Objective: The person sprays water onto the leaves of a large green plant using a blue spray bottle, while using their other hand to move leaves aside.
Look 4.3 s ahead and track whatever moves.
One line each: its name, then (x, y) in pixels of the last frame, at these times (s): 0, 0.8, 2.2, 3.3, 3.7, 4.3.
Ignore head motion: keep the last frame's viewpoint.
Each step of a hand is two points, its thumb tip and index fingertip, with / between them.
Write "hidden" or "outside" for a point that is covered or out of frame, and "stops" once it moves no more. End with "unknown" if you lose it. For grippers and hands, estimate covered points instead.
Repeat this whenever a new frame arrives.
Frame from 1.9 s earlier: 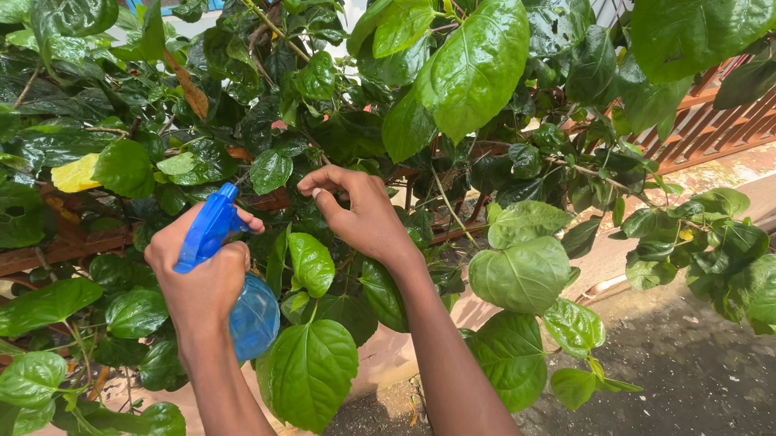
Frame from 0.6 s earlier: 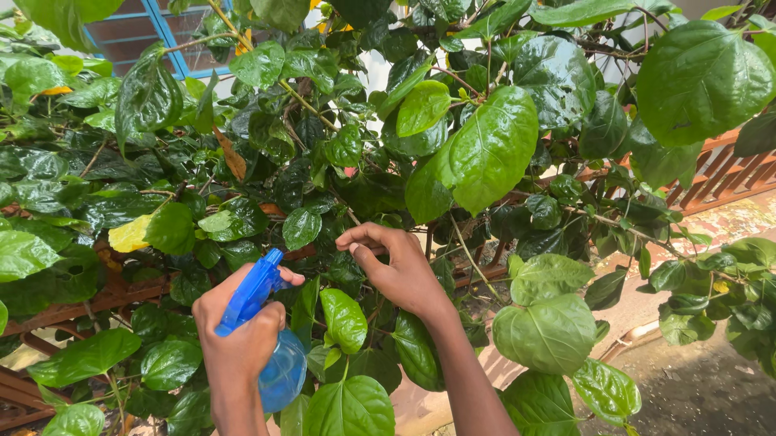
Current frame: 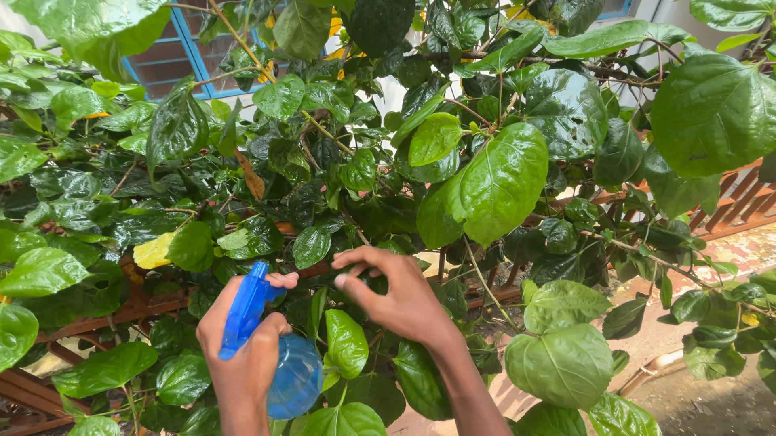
blue spray bottle: (279, 351) (341, 312) (635, 308) (441, 387) (427, 396) (387, 382)
leafy branch with bright green leaves: (349, 388) (349, 388) (459, 262) (291, 295) (277, 285) (244, 277)
left hand: (276, 321)/(278, 283) (208, 287)/(260, 285) (420, 313)/(398, 272) (276, 305)/(282, 293) (270, 294)/(259, 268) (246, 271)/(244, 257)
right hand: (340, 283)/(336, 262) (321, 276)/(326, 247) (746, 190)/(655, 190) (385, 351)/(381, 378) (368, 371)/(357, 399) (318, 306)/(317, 345)

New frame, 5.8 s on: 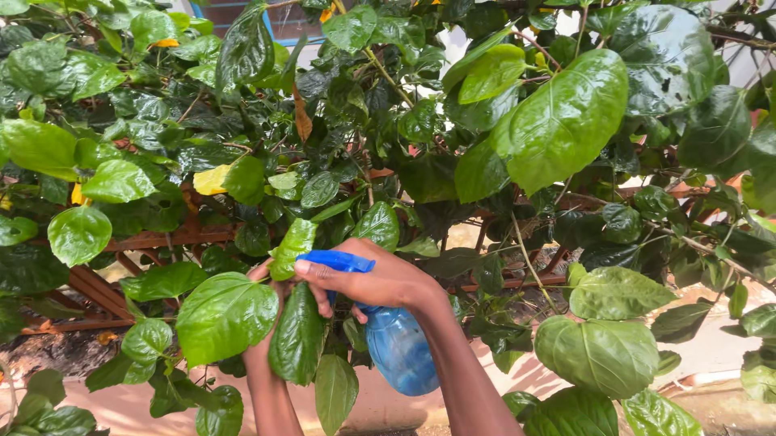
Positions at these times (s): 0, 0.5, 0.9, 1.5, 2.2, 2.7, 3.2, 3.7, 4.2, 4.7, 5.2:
blue spray bottle: (387, 325) (394, 334) (391, 331) (400, 326) (418, 315) (419, 315) (408, 313) (406, 312) (402, 312) (414, 306) (455, 307)
leafy branch with bright green leaves: (280, 294) (296, 290) (296, 285) (289, 282) (294, 276) (294, 274) (289, 267) (296, 265) (297, 266) (292, 268) (322, 276)
left hand: (283, 274)/(285, 261) (293, 272)/(289, 252) (291, 272)/(284, 252) (290, 271)/(279, 246) (293, 258)/(294, 257) (280, 257)/(292, 250) (272, 248)/(286, 246) (276, 250)/(288, 247) (279, 249)/(293, 245) (278, 247)/(293, 243) (300, 260)/(312, 253)
right hand: (297, 267)/(326, 305) (303, 295)/(339, 335) (299, 294)/(334, 333) (308, 274)/(345, 317) (348, 248)/(370, 291) (352, 239)/(373, 285) (341, 239)/(361, 281) (334, 238)/(358, 283) (332, 238)/(354, 282) (354, 221)/(366, 264) (398, 240)/(416, 279)

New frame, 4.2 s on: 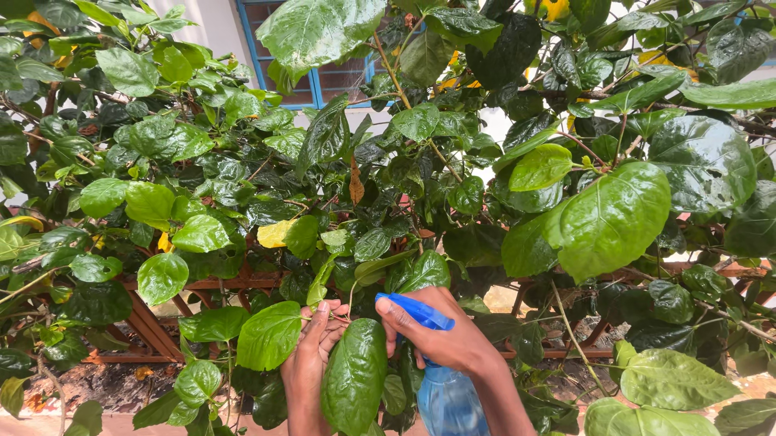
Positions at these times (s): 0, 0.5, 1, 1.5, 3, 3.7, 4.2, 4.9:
blue spray bottle: (445, 377) (458, 371) (496, 373) (492, 369) (503, 343) (538, 349) (583, 382) outside
leafy branch with bright green leaves: (331, 323) (326, 325) (355, 334) (350, 329) (456, 366) stops
left hand: (320, 307)/(332, 303) (319, 304)/(331, 301) (339, 319)/(349, 312) (329, 317)/(340, 303) (471, 355)/(443, 275) (540, 422)/(508, 326) outside/(558, 342) (683, 407)/(658, 403)
right hand: (380, 301)/(396, 344) (401, 286)/(409, 327) (439, 303)/(455, 343) (437, 302)/(448, 333) (469, 265)/(465, 273) (520, 267)/(512, 268) (553, 349)/(546, 294) outside

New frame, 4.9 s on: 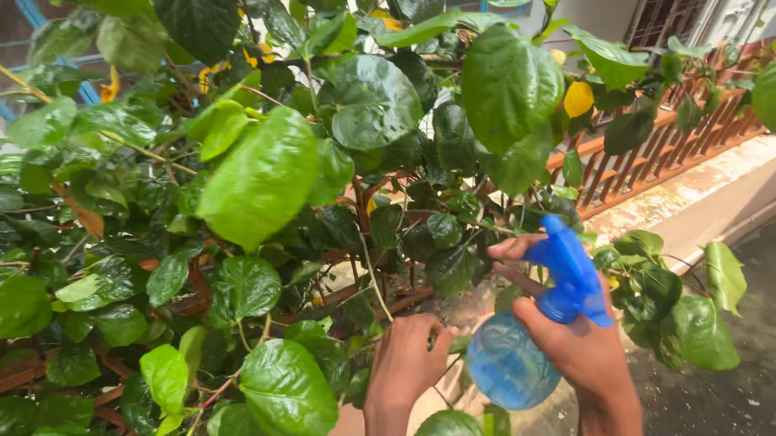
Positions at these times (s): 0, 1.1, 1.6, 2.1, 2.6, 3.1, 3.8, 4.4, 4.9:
blue spray bottle: (531, 333) (499, 365) (501, 363) (502, 358) (517, 359) (521, 362) (528, 370) (526, 348) (526, 346)
left hand: (451, 329)/(438, 333) (410, 293)/(408, 294) (408, 296)/(408, 294) (405, 295)/(406, 291) (413, 293)/(415, 296) (439, 295)/(432, 294) (455, 294)/(441, 296) (452, 285)/(439, 291) (449, 284)/(437, 287)
right hand: (516, 302)/(520, 243) (468, 333)/(461, 311) (471, 334)/(456, 311) (474, 333)/(462, 315) (488, 332)/(479, 314) (497, 328)/(491, 313) (501, 336)/(495, 325) (503, 315)/(498, 295) (500, 317)/(494, 297)

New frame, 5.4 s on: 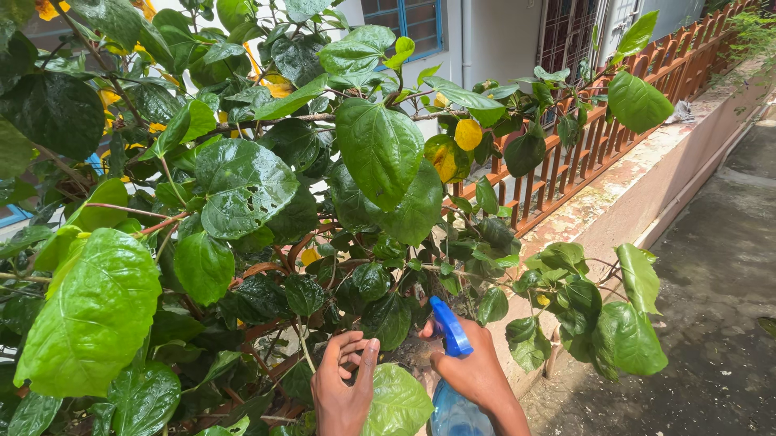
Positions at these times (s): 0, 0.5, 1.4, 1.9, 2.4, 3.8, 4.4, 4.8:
blue spray bottle: (460, 388) (454, 386) (459, 387) (452, 393) (451, 390) (429, 336) (400, 348) (359, 368)
left hand: (375, 345)/(359, 338) (370, 340)/(357, 334) (358, 338)/(356, 329) (351, 339)/(348, 334) (393, 348)/(374, 325) (347, 225)/(361, 232) (331, 243)/(327, 243) (294, 268)/(293, 271)
right hand: (440, 354)/(432, 336) (423, 373)/(421, 360) (430, 369)/(426, 351) (428, 364)/(421, 341) (426, 360)/(415, 338) (398, 305)/(388, 260) (372, 328)/(359, 288) (322, 326)/(312, 295)

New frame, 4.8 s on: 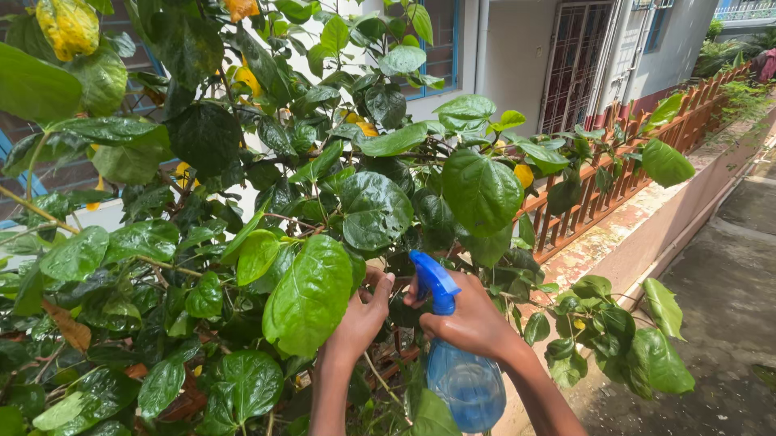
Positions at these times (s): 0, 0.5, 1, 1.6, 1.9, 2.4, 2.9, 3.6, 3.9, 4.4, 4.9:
blue spray bottle: (458, 357) (437, 376) (434, 390) (418, 415) (416, 425) (428, 430) (433, 434) (413, 418) (418, 425) (419, 433) (428, 434)
left hand: (389, 277)/(382, 280) (348, 321)/(338, 305) (325, 350)/(318, 345) (307, 371)/(305, 373) (304, 371)/(302, 371) (309, 372)/(309, 372) (310, 373)/(308, 372) (309, 369)/(309, 364) (307, 371)/(306, 365) (311, 400)/(298, 385) (296, 386)/(294, 381)
right hand: (426, 322)/(415, 298) (399, 355)/(389, 335) (400, 380)/(385, 363) (373, 396)/(358, 380) (371, 407)/(358, 391) (388, 409)/(373, 394) (392, 419)/(376, 404) (376, 400)/(363, 379) (377, 409)/(361, 390) (384, 426)/(365, 416) (395, 434)/(370, 429)

